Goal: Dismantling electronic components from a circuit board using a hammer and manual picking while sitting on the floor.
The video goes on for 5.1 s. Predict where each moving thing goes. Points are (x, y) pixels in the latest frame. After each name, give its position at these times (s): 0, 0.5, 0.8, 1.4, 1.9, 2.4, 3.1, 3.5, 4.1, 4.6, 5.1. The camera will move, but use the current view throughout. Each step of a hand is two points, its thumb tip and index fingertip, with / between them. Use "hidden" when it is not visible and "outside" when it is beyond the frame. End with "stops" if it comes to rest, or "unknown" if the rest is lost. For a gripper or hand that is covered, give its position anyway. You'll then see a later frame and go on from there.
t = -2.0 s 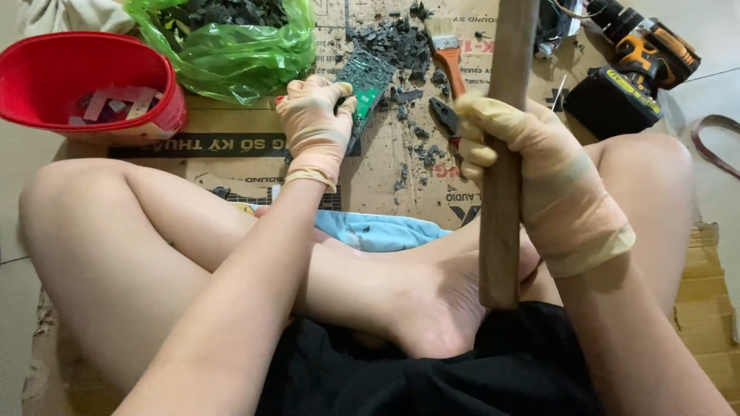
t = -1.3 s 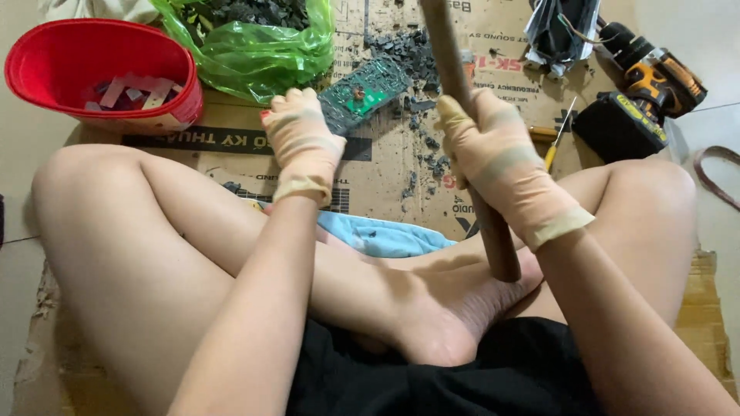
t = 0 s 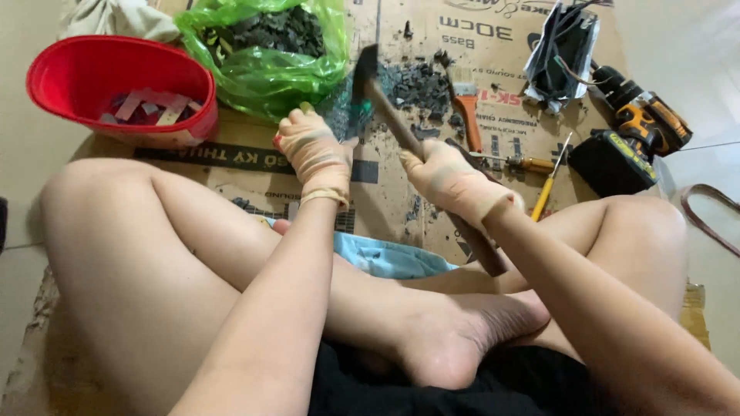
wooden-handled hammer: (419, 150) (456, 87) (434, 157) (422, 151) (429, 98) (425, 101) (442, 82) (399, 161) (435, 102) (428, 130) (461, 138)
green circuit board: (342, 113) (348, 97) (342, 101) (345, 101) (352, 100) (352, 99) (352, 97) (358, 94) (347, 104) (364, 107) (353, 118)
left hand: (356, 137)/(310, 108) (348, 139)/(305, 107) (350, 137)/(309, 109) (345, 131)/(314, 108) (355, 146)/(309, 108) (362, 144)/(315, 112) (356, 144)/(313, 111) (361, 141)/(321, 110) (338, 152)/(307, 116) (367, 117)/(333, 99) (376, 119)/(357, 105)
right hand: (401, 138)/(415, 151) (433, 74)/(430, 83) (416, 158)/(428, 163) (401, 160)/(417, 174) (416, 104)/(415, 115) (413, 103)/(417, 110) (411, 75)/(410, 86) (384, 165)/(400, 178) (415, 95)/(418, 109) (420, 143)/(424, 153) (446, 137)/(458, 158)

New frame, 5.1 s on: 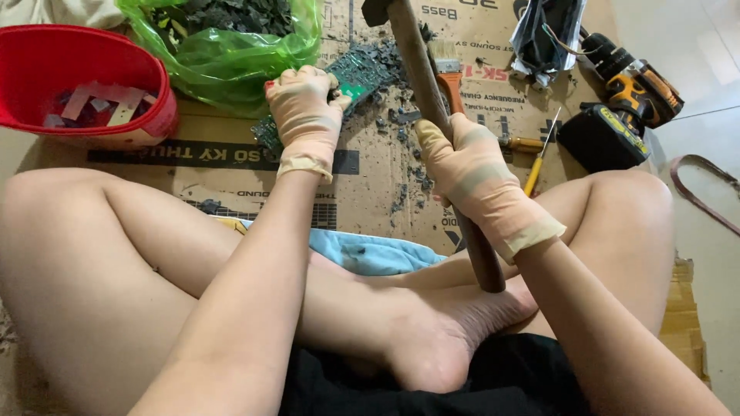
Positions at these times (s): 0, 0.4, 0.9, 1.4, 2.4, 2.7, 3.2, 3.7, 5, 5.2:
wooden-handled hammer: (437, 121) (404, 123) (418, 82) (387, 112) (402, 104) (429, 112) (426, 128) (382, 117) (422, 149) (433, 165)
green circuit board: (324, 102) (312, 104) (317, 70) (311, 76) (321, 75) (315, 70) (299, 77) stops
left hand: (349, 102)/(327, 87) (324, 124)/(281, 86) (324, 98)/(274, 80) (325, 106)/(253, 46) (332, 104)/(263, 58) (278, 58)/(281, 64) (308, 68)/(296, 61) (313, 97)/(263, 76) (317, 52)/(297, 50) (317, 52)/(299, 49)
right hand: (421, 121)/(434, 143) (390, 128)/(406, 135) (379, 34)/(382, 38) (360, 90)/(379, 95) (375, 75)/(389, 88) (403, 67)/(410, 89) (400, 82)/(405, 100) (349, 90)/(366, 100) (402, 84)/(398, 120) (418, 97)/(409, 129)

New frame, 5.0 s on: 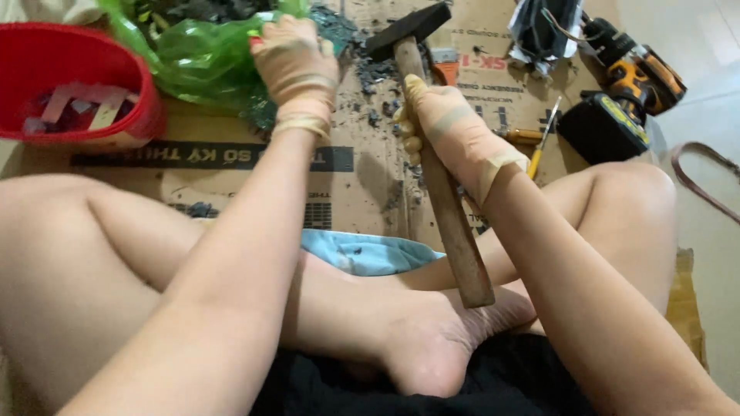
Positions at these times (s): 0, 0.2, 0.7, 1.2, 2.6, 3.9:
wooden-handled hammer: (432, 144) (444, 160) (396, 107) (389, 56) (388, 95) (423, 128)
green circuit board: (306, 64) (307, 65) (293, 54) (292, 55) (292, 67) (295, 45)
left hand: (318, 40)/(298, 39) (318, 40)/(300, 38) (311, 92)/(248, 43) (299, 101)/(245, 64) (322, 110)/(259, 58) (220, 87)/(211, 81)
right hand: (411, 75)/(407, 114) (428, 88)/(418, 122) (368, 68)/(376, 83) (347, 17)/(347, 31) (350, 56)/(363, 70) (399, 64)/(397, 99)

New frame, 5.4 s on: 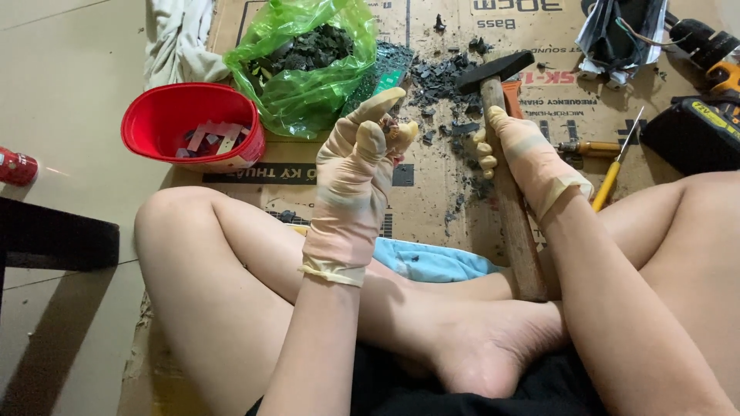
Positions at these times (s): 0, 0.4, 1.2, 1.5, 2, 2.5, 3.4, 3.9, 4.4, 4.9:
small copper coil component: (390, 121) (401, 131) (364, 124) (385, 137) (390, 97) hidden hidden hidden hidden hidden
left hand: (375, 132)/(387, 99) (381, 132)/(393, 105) (346, 125)/(373, 93) (367, 119)/(377, 113) (378, 86)/(379, 93) (405, 105)/(401, 91) (397, 88)/(391, 86) (391, 96)/(380, 94) (389, 98)/(371, 91) (375, 92)/(361, 84)
right hand: (493, 106)/(483, 130) (493, 107)/(482, 131) (484, 113)/(479, 131) (473, 123)/(476, 136) (486, 129)/(484, 145) (484, 127)/(481, 144) (482, 127)/(487, 142) (484, 123)/(490, 139) stops

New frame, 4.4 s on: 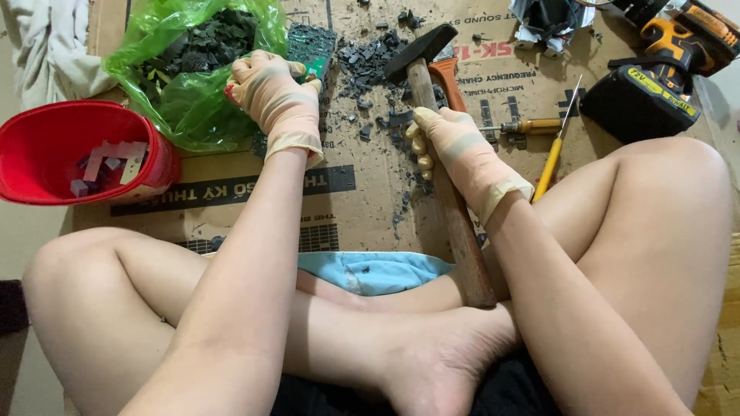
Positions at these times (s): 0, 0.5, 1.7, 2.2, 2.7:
left hand: (313, 83)/(289, 77) (296, 77)/(278, 69) (308, 84)/(294, 83) (303, 78)/(293, 85) (313, 84)/(293, 85)

